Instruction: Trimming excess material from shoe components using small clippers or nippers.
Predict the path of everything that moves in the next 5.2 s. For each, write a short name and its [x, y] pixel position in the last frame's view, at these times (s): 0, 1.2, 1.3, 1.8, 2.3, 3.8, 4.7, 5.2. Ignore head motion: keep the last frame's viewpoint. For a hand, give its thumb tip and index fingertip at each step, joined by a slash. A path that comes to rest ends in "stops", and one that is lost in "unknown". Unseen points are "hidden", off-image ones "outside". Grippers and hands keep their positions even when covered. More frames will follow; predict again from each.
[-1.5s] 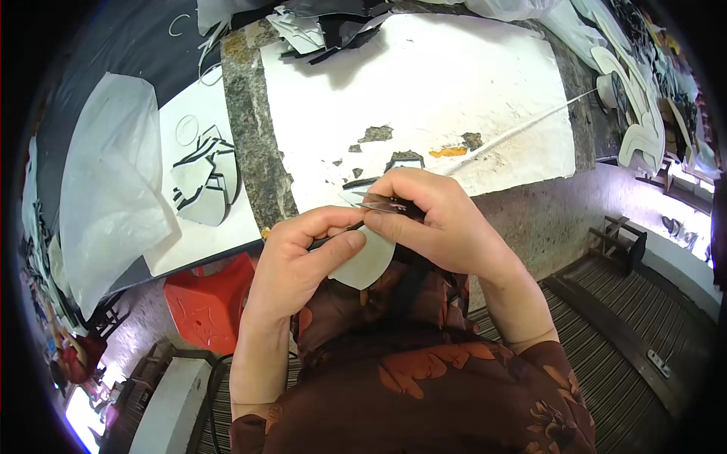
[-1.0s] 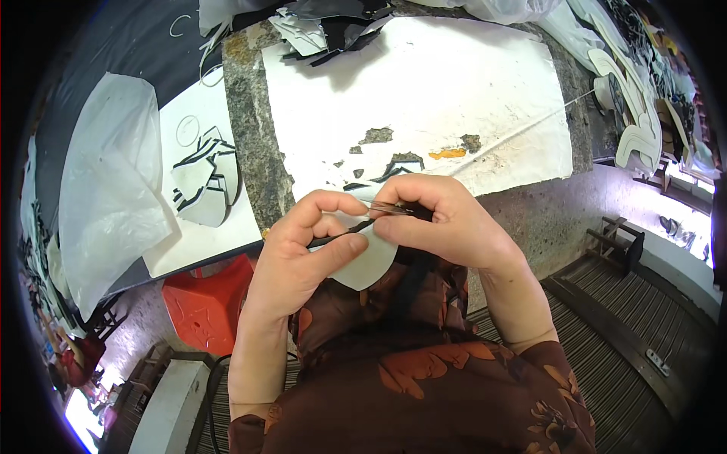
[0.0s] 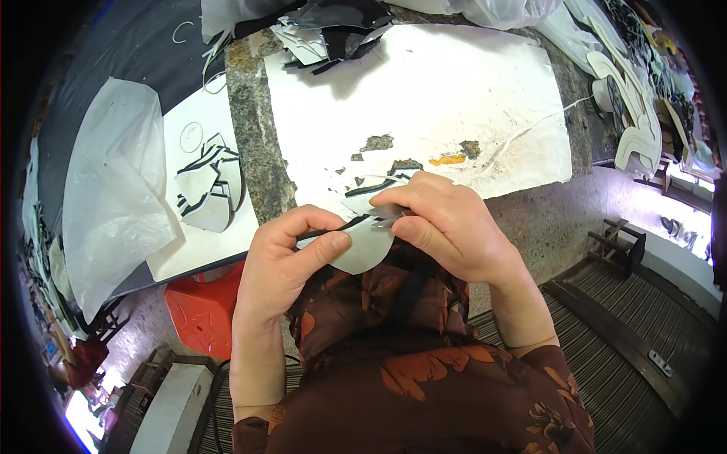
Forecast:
small dark thread snips: [389, 213] [430, 212] [421, 220] [390, 253] [412, 246] [374, 199] [390, 192] [389, 191]
pale shoe piece with black edge: [359, 244] [237, 212] [212, 201] stops
pale shoe piece with black edge: [366, 197] [366, 197] [366, 197] [366, 197] [366, 197] [356, 216] [369, 211] [374, 211]
thin white tape strip: [511, 138] [498, 143] [498, 143] [497, 169] [503, 165] [478, 130] [481, 128] [486, 127]
left hand: [344, 237]/[341, 230] [222, 217]/[221, 204] [187, 199]/[174, 180] [361, 230]/[359, 209] [362, 253]/[359, 244] [359, 244]/[361, 216] [365, 240]/[358, 204] [368, 231]/[361, 201]
right hand: [393, 226]/[384, 203] [407, 227]/[399, 201] [399, 234]/[391, 212] [398, 261]/[380, 240] [392, 254]/[392, 239] [371, 202]/[377, 195] [384, 190]/[388, 187] [387, 190]/[391, 188]

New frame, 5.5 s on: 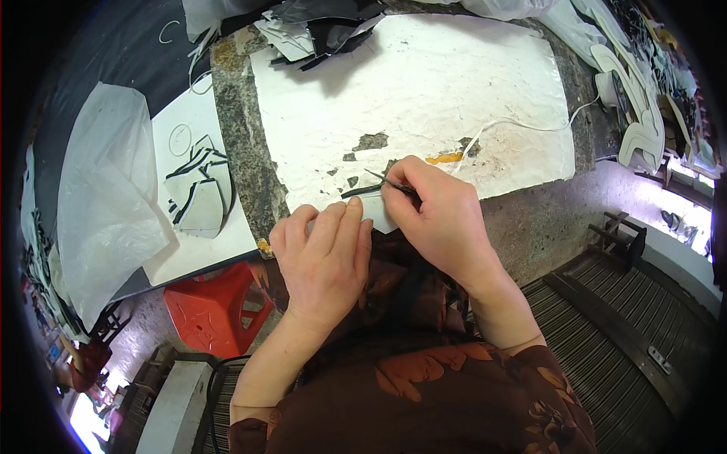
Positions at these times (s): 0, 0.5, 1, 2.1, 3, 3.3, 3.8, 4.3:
small dark thread snips: [396, 187] [406, 188] [422, 180] [424, 177] [419, 190] [427, 170] [419, 182] [420, 188]
pale shoe piece with black edge: [374, 209] [380, 209] [392, 206] [392, 212] [386, 223] [388, 215] [399, 235] [374, 241]
thin white tape strip: [488, 125] [508, 138] [524, 138] [533, 140] [518, 133] [516, 127] [521, 130] [527, 133]
left hand: [361, 224]/[358, 200] [358, 228]/[367, 202] [352, 231]/[379, 197] [354, 228]/[365, 197] [367, 215]/[360, 203] [360, 213]/[357, 204] [390, 220]/[385, 209] [373, 217]/[376, 212]
right hand: [393, 189]/[397, 189] [402, 190]/[407, 188] [413, 179]/[420, 176] [410, 202]/[412, 178] [398, 207]/[401, 198] [409, 197]/[412, 191] [406, 212]/[405, 203] [434, 213]/[414, 199]

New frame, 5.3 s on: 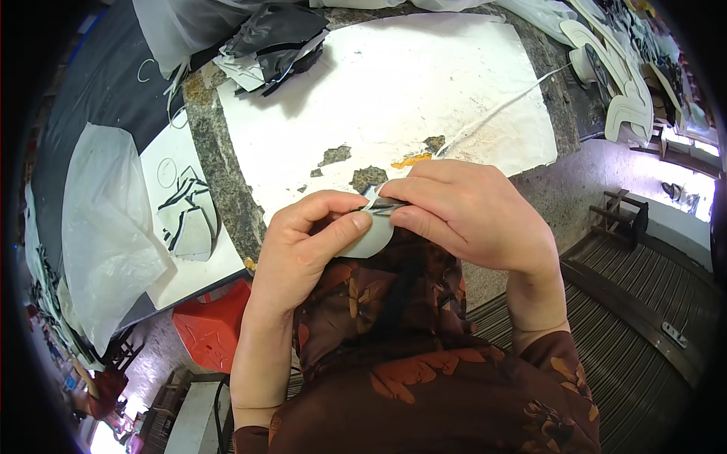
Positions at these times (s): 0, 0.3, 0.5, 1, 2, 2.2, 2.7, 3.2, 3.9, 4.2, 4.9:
small dark thread snips: [387, 207] [387, 205] [386, 204] [387, 204] [417, 172] [389, 178] [367, 256] [382, 265] [374, 204] [354, 207] [348, 208]
pale shoe piece with black edge: [369, 237] [369, 239] [368, 239] [377, 237] [377, 232] [360, 246] [268, 237] [194, 229] stops
pale shoe piece with black edge: [374, 202] [374, 202] [374, 202] [374, 202] [374, 202] [374, 202] [374, 202] [374, 202] [349, 217] [348, 226] [346, 225]
thin white tape strip: [488, 118] [487, 119] [488, 115] [489, 116] [484, 104] [481, 106] [459, 142] [479, 150] [446, 147] stops
left hand: [362, 218]/[363, 204] [363, 217]/[365, 206] [361, 217]/[363, 208] [371, 213]/[378, 201] [371, 208]/[374, 198] [346, 226]/[350, 214] [237, 258]/[214, 195] [334, 259]/[334, 256] [337, 256]/[333, 225] stops
right hand: [401, 217]/[395, 193] [399, 217]/[393, 191] [395, 215]/[394, 195] [389, 218]/[387, 194] [395, 189]/[389, 164] [376, 195]/[371, 167] [379, 255]/[348, 240] [375, 280]/[347, 261] [356, 214]/[359, 201] [351, 211]/[351, 200] [346, 210]/[347, 199]

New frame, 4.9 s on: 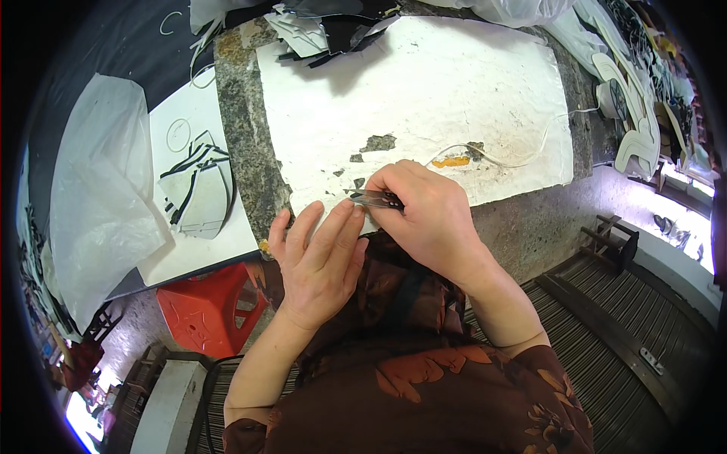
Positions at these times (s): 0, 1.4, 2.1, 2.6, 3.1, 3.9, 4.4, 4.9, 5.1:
small dark thread snips: [378, 200] [403, 192] [401, 191] [401, 189] [401, 193] [413, 194] [413, 194] [418, 191] [419, 191]
pale shoe piece with black edge: [369, 217] [385, 210] [386, 211] [385, 210] [390, 211] [396, 209] [398, 208] [403, 207] [404, 205]
thin white tape strip: [488, 158] [507, 161] [508, 162] [510, 163] [512, 163] [514, 144] [511, 144] [502, 120] [504, 117]
left hand: [354, 243]/[359, 212] [357, 232]/[360, 203] [357, 229]/[363, 202] [355, 230]/[364, 199] [356, 230]/[371, 199] [364, 232]/[385, 197] [368, 231]/[386, 197] [368, 229]/[394, 194] [384, 227]/[396, 192]
right hand: [376, 201]/[379, 190] [412, 195]/[401, 180] [413, 196]/[402, 182] [413, 195]/[406, 182] [413, 198]/[407, 186] [424, 194]/[413, 178] [431, 189]/[416, 174] [435, 179]/[424, 172] [438, 179]/[425, 170]

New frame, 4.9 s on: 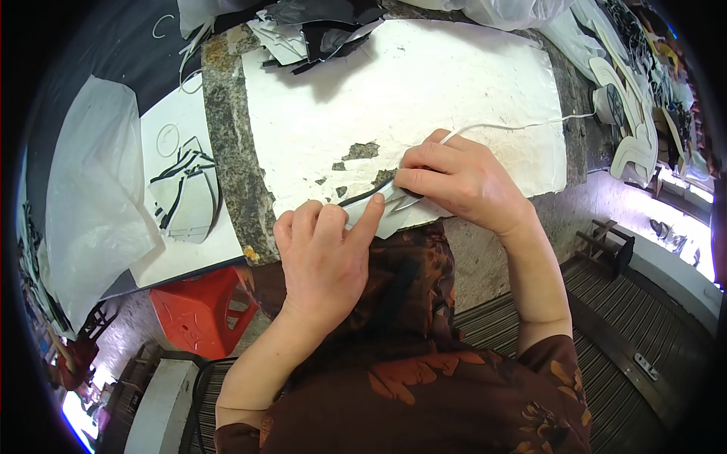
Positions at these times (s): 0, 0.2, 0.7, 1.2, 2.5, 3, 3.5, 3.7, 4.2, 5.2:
small dark thread snips: [403, 199] [404, 198] [419, 160] [433, 173] [434, 190] [441, 213] [411, 221] [405, 221] [400, 212] [429, 204]
pale shoe piece with black edge: [389, 213] [390, 212] [388, 205] [378, 220] [387, 249] [365, 263] [374, 262] [381, 259] [384, 252] [392, 268]
thin white tape strip: [491, 126] [493, 123] [501, 117] [507, 121] [517, 143] [522, 153] [522, 154] [520, 148] [522, 146] [534, 161]
left hand: [352, 236]/[378, 202] [368, 234]/[380, 200] [370, 229]/[365, 192] [358, 245]/[360, 192] [377, 250]/[380, 232] [369, 239]/[363, 245] [378, 242]/[385, 226] [383, 235]/[392, 218] [386, 229]/[393, 215] [398, 249]/[396, 192]
right hand: [421, 186]/[408, 179] [424, 186]/[410, 177] [408, 174]/[411, 156] [410, 194]/[425, 177] [408, 227]/[411, 198] [425, 225]/[408, 214] [421, 232]/[400, 206] [411, 228]/[396, 206] [410, 217]/[397, 199] [403, 230]/[406, 231]

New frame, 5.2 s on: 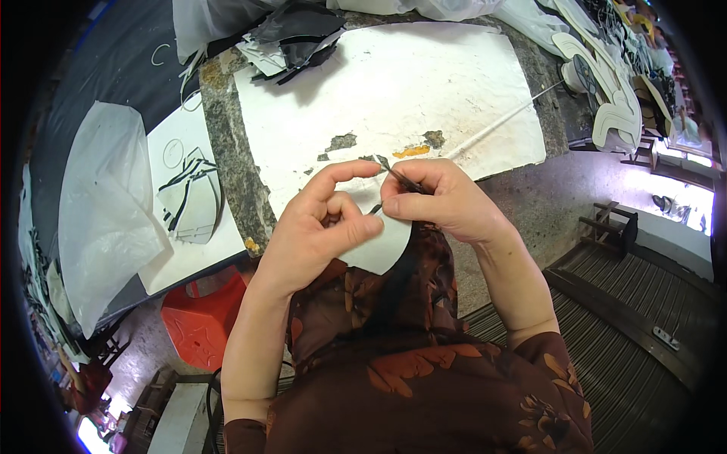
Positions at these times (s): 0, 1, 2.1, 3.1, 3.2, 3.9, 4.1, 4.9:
small dark thread snips: [404, 179] [340, 223] [329, 202] [382, 23] [384, 24] [373, 27] [373, 32] [366, 75]
pale shoe piece with black edge: [378, 242] [202, 221] [175, 202] stops
thin white tape strip: [494, 125] [427, 148] [455, 138] [483, 83] [483, 84] [472, 79] [469, 86] [446, 79]
small stack of black and pale shoe pieces: [299, 32] [299, 32] [299, 32] [300, 22] [301, 22] [285, 26] [207, 26] [287, 84]
left hand: [380, 222]/[375, 174] [197, 228]/[195, 225] [266, 190]/[279, 186] [291, 55]/[291, 27] [289, 54]/[289, 27] [260, 39]/[271, 38] [181, 47]/[200, 44] [250, 96]/[279, 80]
right hand: [383, 205]/[387, 207] [319, 236]/[320, 235] [311, 211]/[312, 192] [362, 20]/[349, 25] [363, 20]/[350, 24] [357, 19]/[345, 26] [350, 29]/[340, 35] [345, 80]/[335, 87]

